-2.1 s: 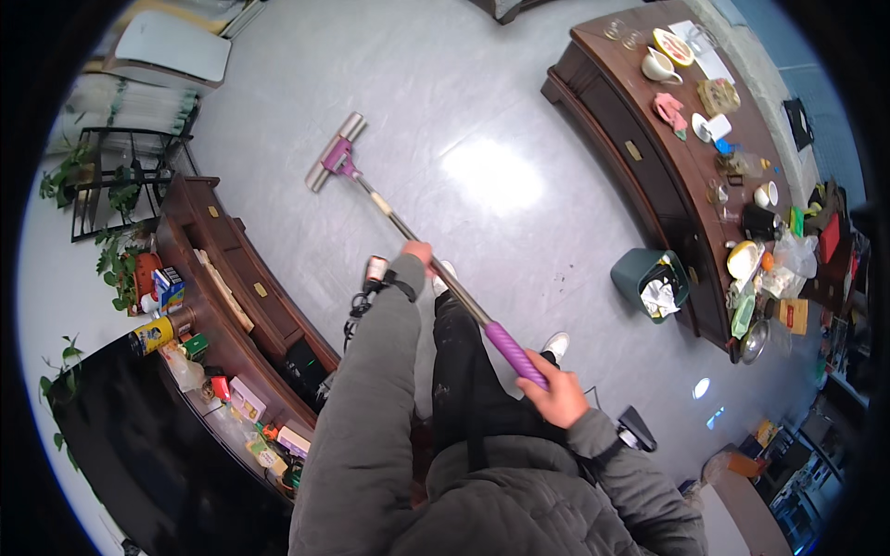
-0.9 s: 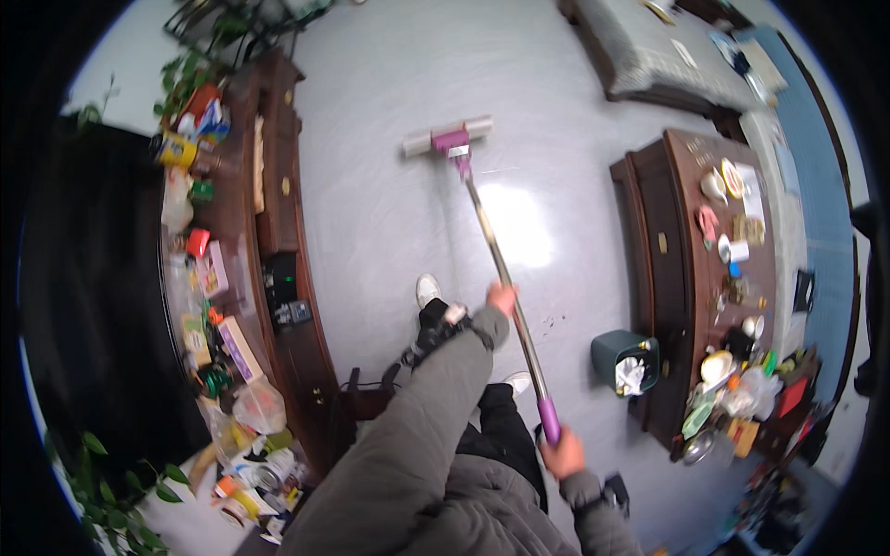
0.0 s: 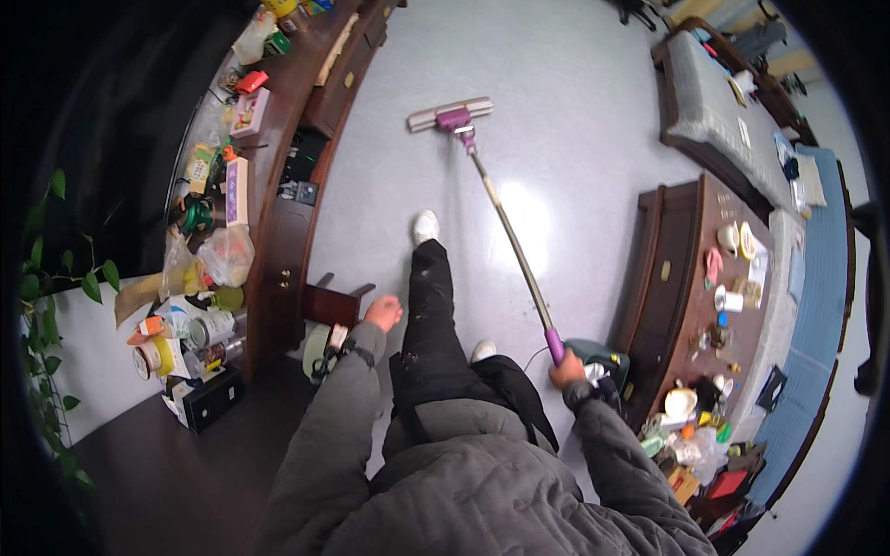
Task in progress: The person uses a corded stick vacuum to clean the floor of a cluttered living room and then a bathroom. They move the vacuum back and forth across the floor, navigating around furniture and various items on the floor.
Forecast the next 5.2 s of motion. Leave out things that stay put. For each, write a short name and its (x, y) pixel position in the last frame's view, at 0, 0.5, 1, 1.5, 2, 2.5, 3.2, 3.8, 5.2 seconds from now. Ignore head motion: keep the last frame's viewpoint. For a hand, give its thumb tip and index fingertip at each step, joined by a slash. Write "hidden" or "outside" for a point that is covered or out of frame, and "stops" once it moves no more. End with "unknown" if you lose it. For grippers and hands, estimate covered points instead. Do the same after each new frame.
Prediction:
purple sponge mop with metal pole: (498, 207) (511, 398) (486, 237) (397, 113) (488, 283) (526, 409) (427, 273) (414, 287) (549, 401)
left hand: (395, 304)/(400, 304) (525, 423)/(517, 426) (517, 275)/(518, 284) (378, 366)/(380, 367) (417, 373)/(419, 373) (544, 425)/(539, 432) (464, 277)/(465, 287) (444, 286)/(446, 293) (563, 425)/(563, 429)
right hand: (555, 368)/(563, 360) outside (535, 469)/(550, 451) (457, 231)/(468, 231) (574, 435)/(580, 426) outside (497, 475)/(504, 466) (505, 461)/(517, 447) outside

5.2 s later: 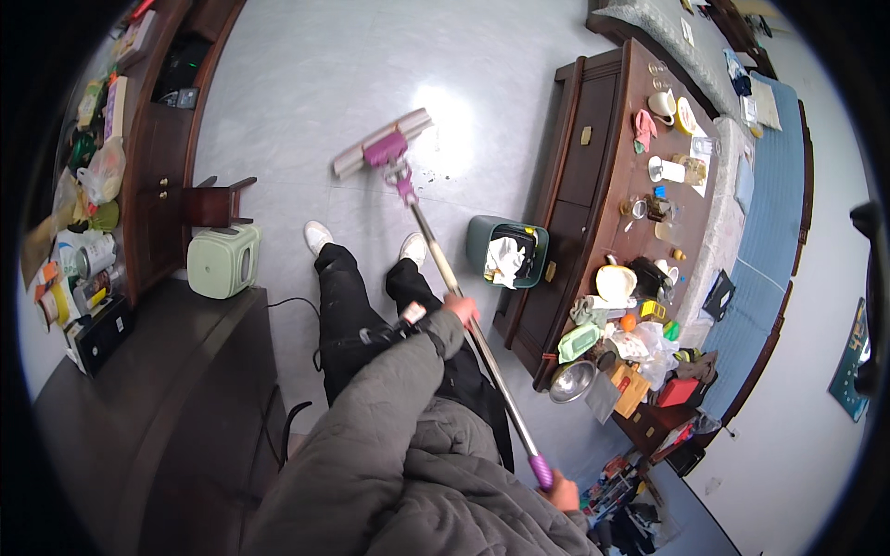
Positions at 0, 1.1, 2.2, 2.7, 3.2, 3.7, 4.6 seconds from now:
purple sponge mop with metal pole: (446, 272) (367, 343) (360, 362) (429, 244) (384, 300) (355, 333) (364, 309)
left hand: (471, 305)/(472, 310) (364, 383)/(355, 387) (368, 398)/(365, 396) (423, 258)/(414, 258) (379, 329)/(362, 320) (360, 362)/(357, 351) (361, 335)/(350, 322)
right hand: (539, 488)/(549, 479) (332, 546)/(344, 544) (333, 554)/(344, 547) (337, 445)/(342, 448) (306, 497)/(310, 497) (285, 536)/(293, 529) (280, 509)/(285, 507)

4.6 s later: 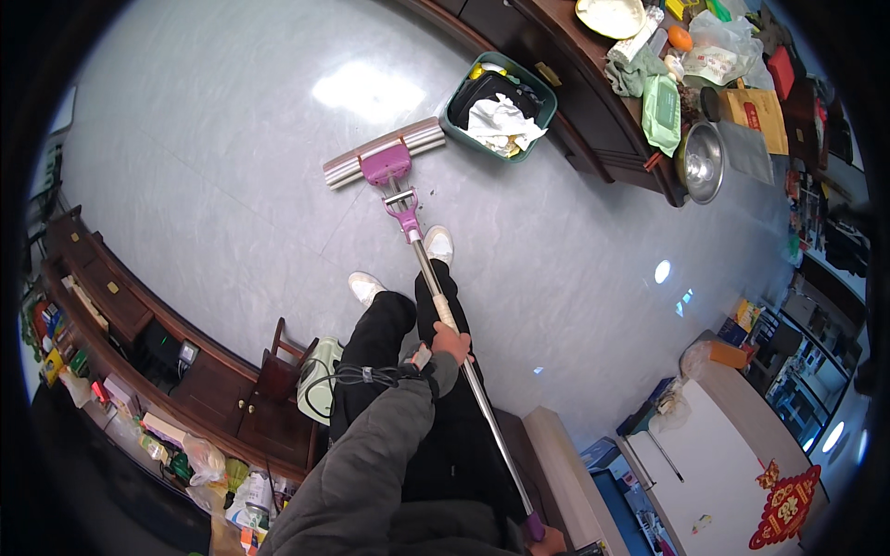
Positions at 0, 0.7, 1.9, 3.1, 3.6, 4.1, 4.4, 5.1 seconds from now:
purple sponge mop with metal pole: (444, 311) (451, 304) (408, 223) (440, 268) (439, 298) (381, 157) (410, 203) (479, 361)
left hand: (466, 333)/(447, 332) (472, 324)/(462, 320) (434, 240)/(431, 245) (463, 287)/(453, 287) (461, 313)/(452, 313) (391, 166)/(389, 173) (425, 217)/(416, 220) (502, 377)/(491, 379)
right hand: (523, 538)/(530, 529) (549, 529)/(554, 522) (542, 518)/(553, 500) (562, 534)/(573, 529) (546, 525)/(554, 517) (501, 444)/(510, 436) (537, 464)/(546, 456) (579, 553)/(584, 542)

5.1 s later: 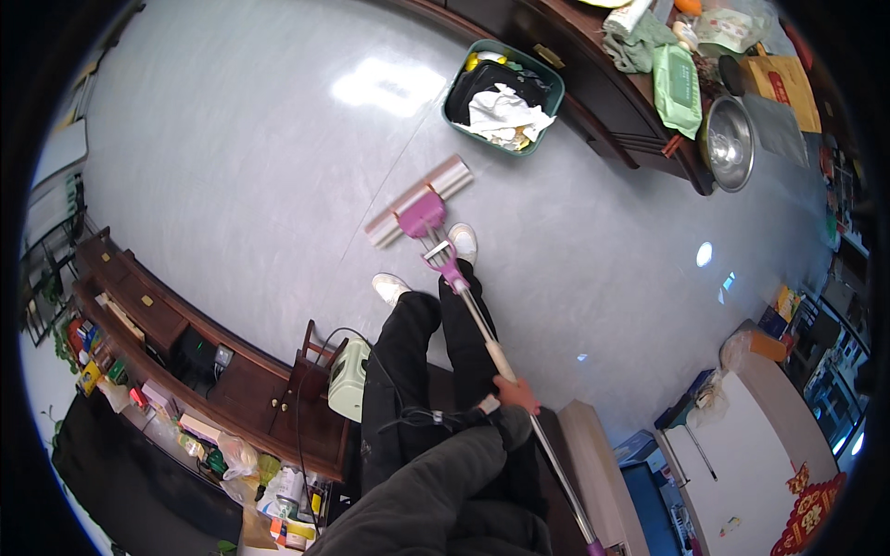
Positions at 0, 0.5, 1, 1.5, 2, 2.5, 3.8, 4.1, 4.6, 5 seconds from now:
purple sponge mop with metal pole: (501, 361) (468, 305) (440, 272) (495, 349) (397, 243) (568, 428) outside outside outside outside
left hand: (523, 379)/(513, 381) (492, 322)/(483, 323) (470, 288)/(455, 288) (517, 373)/(508, 377) (448, 257)/(440, 264) (566, 370)/(562, 391) outside outside outside unknown
right hand: outside/(598, 549) (574, 519)/(581, 507) (570, 507)/(582, 494) outside/(580, 545) (509, 492)/(528, 471) outside/(658, 542) outside outside outside (667, 408)/(671, 368)

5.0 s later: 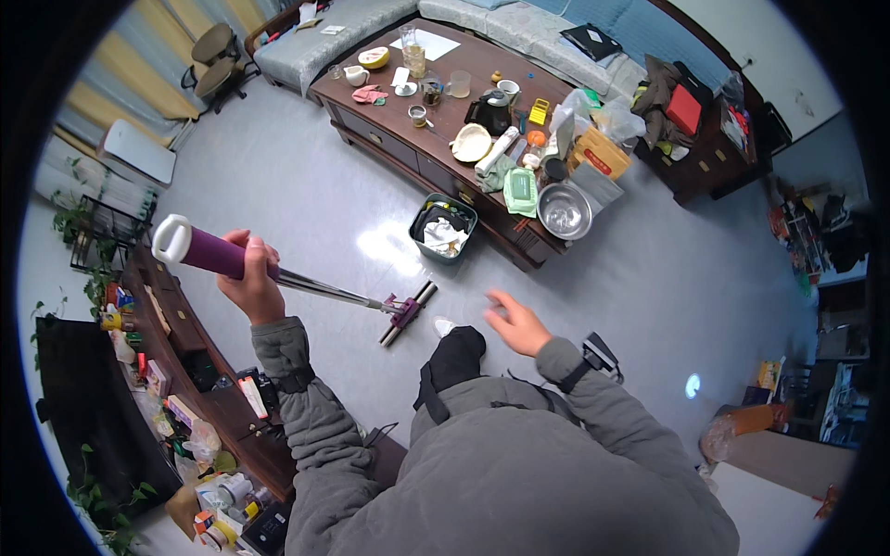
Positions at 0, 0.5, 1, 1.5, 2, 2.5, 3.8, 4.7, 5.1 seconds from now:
purple sponge mop with metal pole: (285, 277) (273, 267) (263, 272) (276, 203) (277, 224) (275, 223) (287, 211) (297, 244) (475, 304)
left hand: (258, 241)/(249, 233) (253, 249)/(240, 240) (287, 254)/(271, 248) (256, 198)/(245, 193) (204, 210)/(202, 218) (201, 209)/(202, 215) (225, 201)/(221, 207) (316, 224)/(309, 221) (547, 293)/(545, 279)
right hand: (491, 319)/(491, 299) (574, 326)/(575, 332) (491, 243)/(492, 246) (537, 273)/(542, 276) (502, 210)/(503, 216) (496, 196)/(495, 201) (478, 176)/(478, 178) (498, 305)/(492, 304) (575, 285)/(562, 284)

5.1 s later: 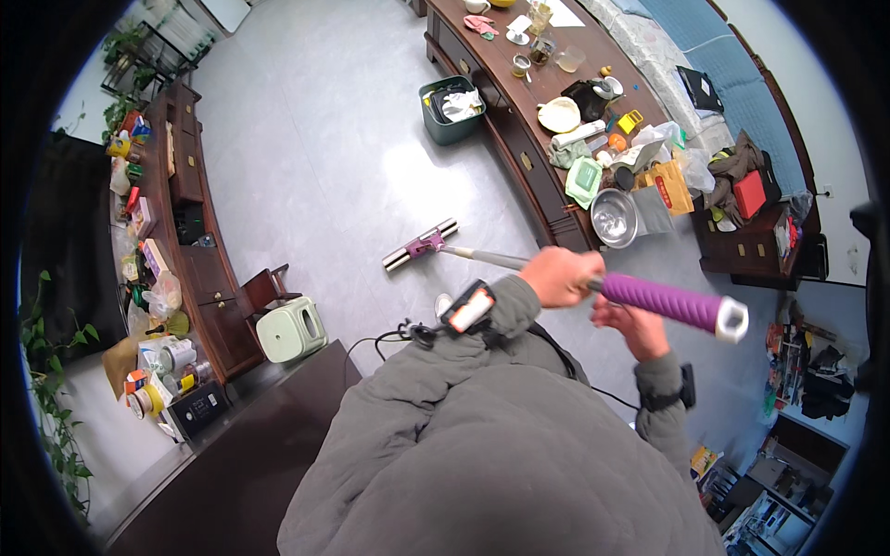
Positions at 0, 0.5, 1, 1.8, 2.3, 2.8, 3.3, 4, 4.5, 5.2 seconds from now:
purple sponge mop with metal pole: (517, 263) (526, 328) (513, 334) (520, 217) (521, 237) (543, 348) (539, 356) (470, 272) (526, 366) (488, 323)
left hand: (589, 285)/(595, 272) (595, 398)/(598, 393) (537, 425)/(537, 420) (535, 305)/(541, 305) (528, 283)/(518, 290) (544, 420)/(536, 422) (537, 385)/(530, 389) (468, 288)/(464, 295) (533, 395)/(525, 407) (501, 341)/(500, 343)
right hand: (620, 292)/(605, 284) (676, 446)/(664, 430) (581, 480)/(582, 456) (577, 359)/(579, 328) (571, 376)/(576, 353) (585, 518)/(591, 496) (595, 526)/(608, 509) (565, 427)/(573, 399) (612, 521)/(621, 503) (591, 471)/(600, 457)

